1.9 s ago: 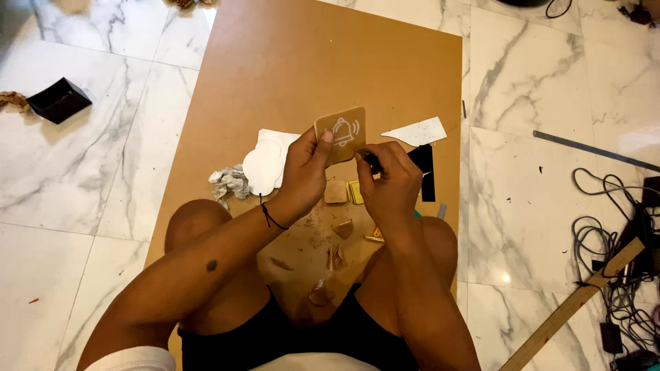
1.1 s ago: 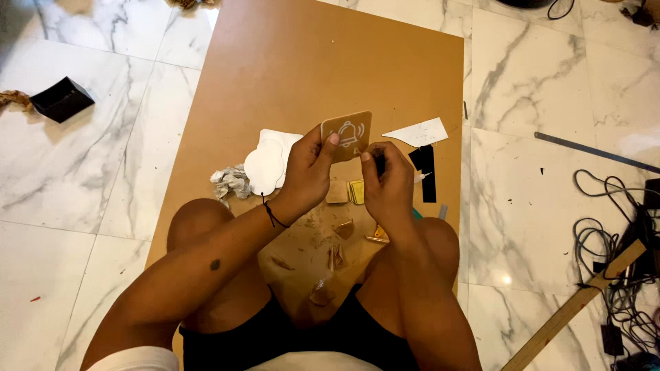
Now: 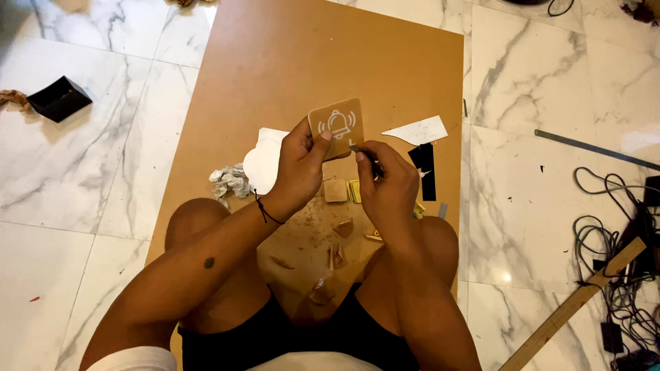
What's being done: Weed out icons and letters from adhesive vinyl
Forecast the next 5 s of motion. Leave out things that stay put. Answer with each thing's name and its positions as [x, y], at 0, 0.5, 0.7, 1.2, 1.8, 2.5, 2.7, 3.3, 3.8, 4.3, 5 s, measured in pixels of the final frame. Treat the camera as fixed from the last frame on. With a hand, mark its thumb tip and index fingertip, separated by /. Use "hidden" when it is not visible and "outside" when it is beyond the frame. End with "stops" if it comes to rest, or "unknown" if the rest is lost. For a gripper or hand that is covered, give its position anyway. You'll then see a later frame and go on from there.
square plaque with white bell icon: [336, 128] [339, 131] [340, 130] [348, 135] [333, 121] [340, 128] stops
left hand: [327, 130]/[338, 122] [330, 134]/[340, 125] [329, 133]/[340, 125] [336, 141]/[350, 133] [321, 125]/[334, 118] [327, 134]/[338, 128] [327, 134]/[338, 126] [330, 134]/[342, 128] stops
right hand: [363, 152]/[359, 149] [364, 153]/[360, 152] [363, 153]/[364, 147] [361, 154]/[360, 156] [360, 150]/[349, 172] [361, 150]/[356, 153] [359, 152]/[355, 154] [353, 155]/[358, 149] [373, 148]/[362, 146] [364, 149]/[362, 152] [360, 151]/[358, 152]

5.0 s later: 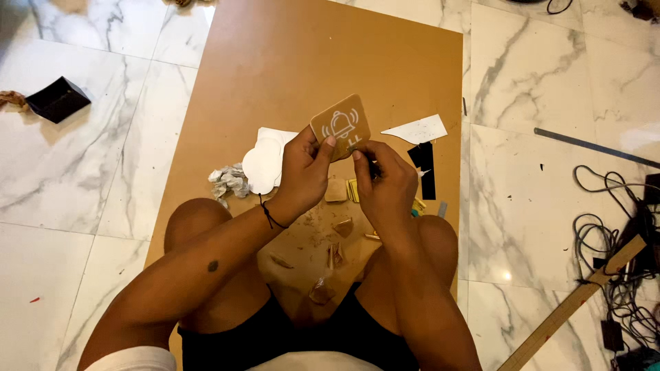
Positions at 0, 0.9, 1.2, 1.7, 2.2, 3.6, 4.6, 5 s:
black and yellow utility knife: [373, 168] [376, 163] [374, 164] [378, 161] [389, 162] [375, 168] stops
left hand: [332, 136]/[343, 125] [331, 139]/[343, 129] [340, 147]/[355, 136] [336, 144]/[350, 135] [326, 132]/[340, 122] [337, 138]/[346, 127] stops
right hand: [360, 149]/[358, 151] [353, 155]/[358, 149] [360, 150]/[360, 151] [368, 149]/[362, 152] [377, 147]/[369, 154] [361, 150]/[358, 154] [358, 148]/[355, 151] [354, 154]/[357, 149]

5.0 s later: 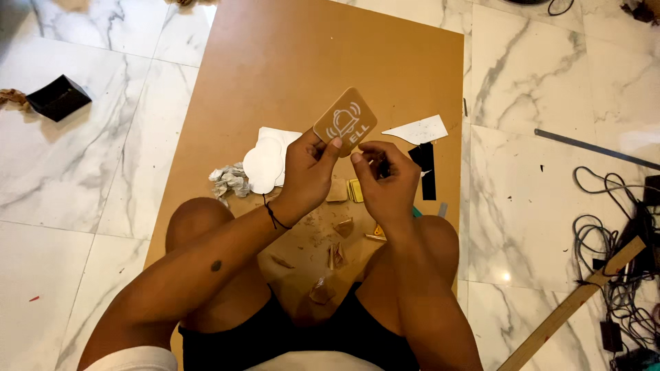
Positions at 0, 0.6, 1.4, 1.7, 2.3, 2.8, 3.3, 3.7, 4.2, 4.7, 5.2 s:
square plaque with white bell icon: [344, 122] [357, 128] [336, 150] [345, 149] [331, 138] [326, 130] [326, 130] [328, 132] stops
brown backing paper with red logo: hidden hidden hidden [345, 152] [330, 139] [325, 131] [326, 131] [327, 132] stops
left hand: [339, 135]/[348, 129] [346, 145]/[359, 139] [320, 136]/[325, 119] [326, 125]/[366, 128] [344, 136]/[347, 120] [348, 139]/[341, 110] [350, 140]/[342, 110] [350, 142]/[344, 113] [353, 144]/[350, 120] [348, 140]/[348, 116] [343, 138]/[351, 121]
right hand: [357, 153]/[360, 148] [364, 152]/[361, 155] [359, 155]/[362, 144] [347, 154]/[359, 147] [374, 150]/[368, 154] [365, 158]/[363, 156] [366, 156]/[363, 157] [368, 157]/[364, 157] [370, 158]/[366, 161] [363, 152]/[362, 156] [358, 153]/[362, 150]

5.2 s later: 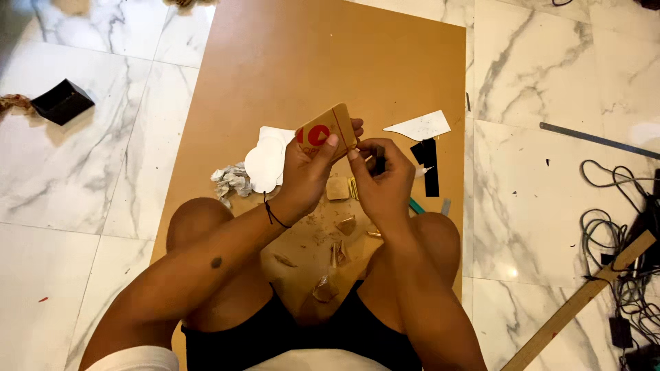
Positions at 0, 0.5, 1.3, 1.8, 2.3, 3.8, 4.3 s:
square plaque with white bell icon: [326, 134] [331, 143] [334, 146] [332, 146] [326, 139] [291, 95] [261, 121]
black and yellow utility knife: [376, 164] [371, 165] [357, 180] [337, 197] [327, 208] [383, 199] [411, 212]
brown backing paper with red logo: [326, 134] [331, 143] [331, 148] [314, 157] [305, 173] [289, 215] [289, 215]
left hand: [339, 136]/[347, 119] [293, 139]/[348, 125] [305, 140]/[352, 131] [304, 124]/[351, 123] [295, 116]/[348, 109] [303, 78]/[293, 65] [266, 107]/[256, 118]
right hand: [355, 151]/[359, 148] [354, 150]/[355, 155] [339, 168]/[340, 176] [316, 187]/[322, 190] [309, 198]/[314, 200] [366, 205]/[368, 168] [480, 203]/[477, 173]

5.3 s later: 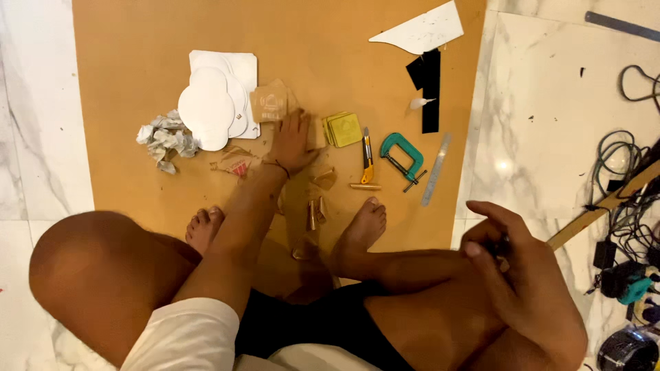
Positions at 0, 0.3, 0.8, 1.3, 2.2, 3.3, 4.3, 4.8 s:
black and yellow utility knife: [501, 250] [484, 223] [453, 143] [437, 147] [422, 164] [435, 191] [450, 154] [424, 156]
square plaque covered in plain brown film: [312, 132] [313, 134] [367, 117] [397, 134] [394, 159] [337, 105] [397, 147] [372, 127]
left hand: [325, 147]/[310, 114] [312, 153]/[308, 120] [365, 142]/[365, 91] [397, 159]/[406, 97] [398, 182]/[412, 131] [325, 111]/[333, 69] [408, 172]/[382, 97] [372, 147]/[370, 119]
right hand: [473, 246]/[468, 205] [461, 224]/[453, 189] [428, 145]/[427, 137] [416, 148]/[412, 152] [402, 171]/[395, 179] [405, 192]/[408, 202] [421, 150]/[418, 153] [424, 156]/[417, 145]

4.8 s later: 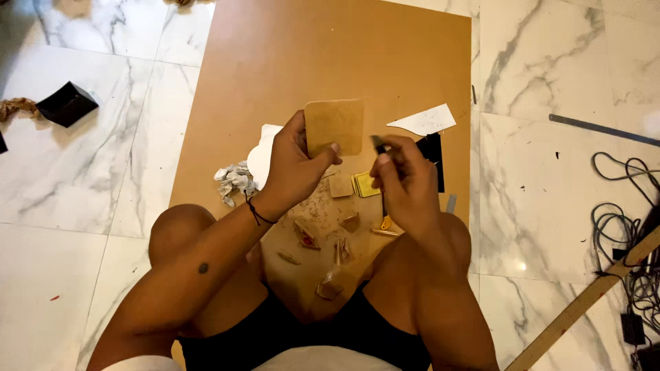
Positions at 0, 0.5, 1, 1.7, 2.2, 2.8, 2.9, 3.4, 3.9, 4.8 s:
black and yellow utility knife: [385, 155] [368, 165] [371, 168] [367, 173] [369, 161] [376, 162] [376, 162] [378, 163] [371, 166] [371, 169]
square plaque covered in plain brown film: [334, 128] [329, 126] [327, 125] [326, 127] [334, 128] [347, 136] [347, 136] [340, 131] [334, 127] [335, 130]
left hand: [335, 148]/[331, 120] [333, 148]/[320, 116] [335, 149]/[319, 114] [337, 151]/[318, 115] [338, 145]/[330, 117] [341, 157]/[340, 131] [340, 158]/[338, 133] [334, 150]/[332, 122] [335, 150]/[329, 119] [339, 151]/[327, 121]
right hand: [384, 155]/[379, 145] [366, 158]/[355, 148] [367, 160]/[356, 148] [361, 163]/[350, 155] [369, 157]/[360, 144] [364, 154]/[364, 158] [366, 151]/[367, 157] [360, 160]/[358, 164] [362, 158]/[357, 154] [359, 158]/[354, 160]

